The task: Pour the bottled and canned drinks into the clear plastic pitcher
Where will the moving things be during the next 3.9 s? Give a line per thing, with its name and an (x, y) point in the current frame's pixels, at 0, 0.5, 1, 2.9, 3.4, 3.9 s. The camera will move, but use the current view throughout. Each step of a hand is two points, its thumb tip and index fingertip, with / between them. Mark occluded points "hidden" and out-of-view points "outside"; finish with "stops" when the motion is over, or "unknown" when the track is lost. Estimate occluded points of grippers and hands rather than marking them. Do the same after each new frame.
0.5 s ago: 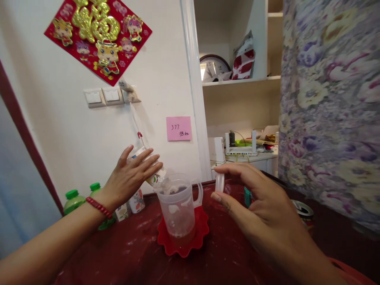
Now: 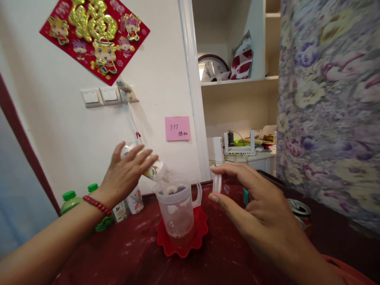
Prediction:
clear bottle with white and yellow label: (148, 165) (141, 169) (156, 216) hidden (91, 239) (91, 239)
white bottle cap: (217, 184) (211, 182) (190, 201) (71, 209) stops
left hand: (136, 163)/(158, 157) (147, 180)/(146, 163) (159, 239)/(166, 198) unknown
right hand: (218, 186)/(213, 173) (207, 189)/(209, 175) (190, 211)/(184, 194) (228, 172)/(227, 165) (260, 164)/(266, 163) (262, 167)/(270, 165)

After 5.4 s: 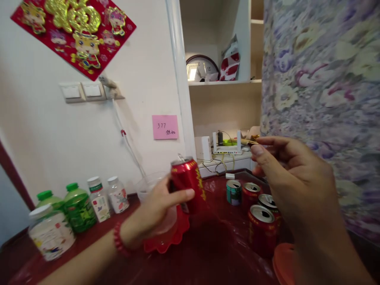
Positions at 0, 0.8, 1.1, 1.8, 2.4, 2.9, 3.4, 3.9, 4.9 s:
red drink can: (188, 185) (133, 172) (135, 174) (138, 174) (143, 175) (145, 175) (146, 176) stops
left hand: (195, 191)/(192, 174) (129, 182)/(136, 169) (128, 181)/(139, 170) (127, 175)/(143, 167) (131, 170)/(149, 168) (133, 170)/(150, 169) (134, 170)/(152, 170) (135, 171)/(154, 172) (139, 172)/(156, 172)
right hand: (251, 145)/(255, 142) (232, 154)/(239, 150) (233, 153)/(238, 151) (234, 153)/(236, 149) (233, 154)/(235, 150) (232, 154)/(233, 151) stops

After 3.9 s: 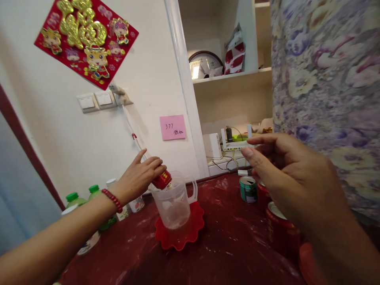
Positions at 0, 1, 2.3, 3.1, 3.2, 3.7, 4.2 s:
left hand: (148, 171)/(165, 171) (151, 172)/(168, 171) (154, 174)/(170, 174) stops

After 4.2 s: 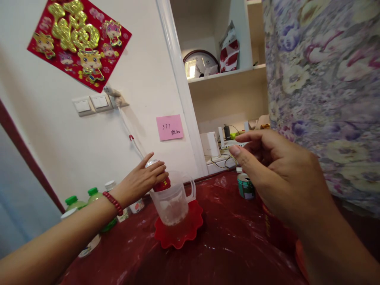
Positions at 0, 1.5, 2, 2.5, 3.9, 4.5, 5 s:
red drink can: (159, 177) (112, 209) (112, 216) (111, 225) stops
red drink can: (278, 230) (278, 230) (278, 230) (278, 230) (194, 196) (142, 173) (148, 174)
left hand: (154, 175)/(168, 175) (126, 209)/(118, 205) unknown

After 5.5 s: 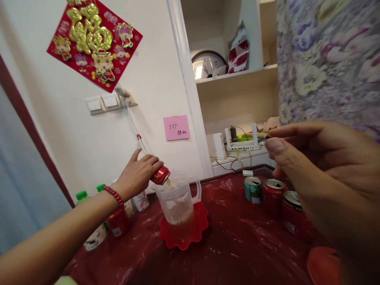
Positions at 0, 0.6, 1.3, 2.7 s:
left hand: (147, 169)/(162, 166) (148, 169)/(164, 167) (150, 168)/(165, 168) (158, 170)/(170, 170)

